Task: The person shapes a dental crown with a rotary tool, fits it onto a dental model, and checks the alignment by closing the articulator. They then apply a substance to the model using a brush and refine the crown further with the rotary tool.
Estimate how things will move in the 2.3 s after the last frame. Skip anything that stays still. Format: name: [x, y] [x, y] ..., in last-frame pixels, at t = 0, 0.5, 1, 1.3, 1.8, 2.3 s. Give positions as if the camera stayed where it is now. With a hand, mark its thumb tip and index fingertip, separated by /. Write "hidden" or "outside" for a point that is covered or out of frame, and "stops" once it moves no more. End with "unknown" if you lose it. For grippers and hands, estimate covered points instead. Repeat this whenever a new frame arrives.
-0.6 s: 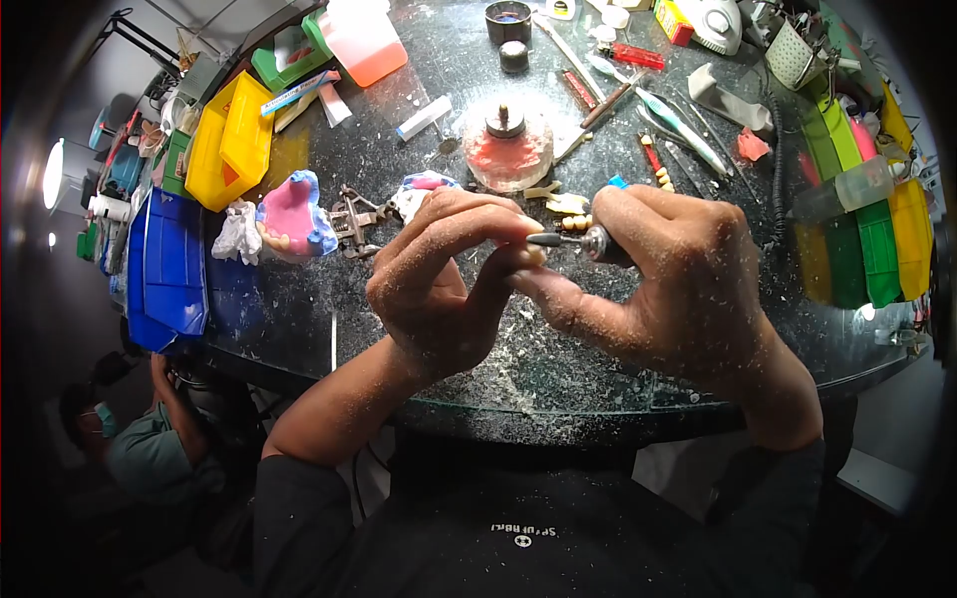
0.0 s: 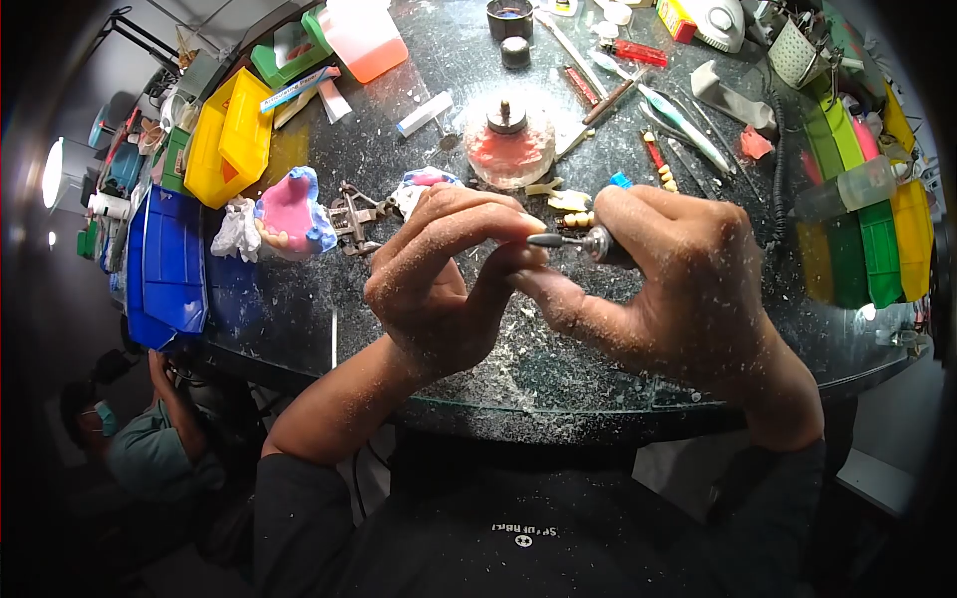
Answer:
rotary tool with gray bur: [601, 244] [598, 261] [641, 242] [639, 269] [606, 226] [608, 233]
small ivory dental crown: [537, 250] [545, 244] [545, 232] [540, 225] [532, 213] [541, 226]
left hand: [539, 248]/[524, 222] [541, 249]/[529, 225] [549, 246]/[539, 219] [546, 251]/[547, 229] [515, 238]/[522, 213] [537, 247]/[532, 221]
right hand: [537, 291]/[632, 259] [538, 300]/[630, 264] [560, 270]/[603, 225] [572, 243]/[561, 216] [534, 275]/[606, 229] [542, 273]/[642, 239]

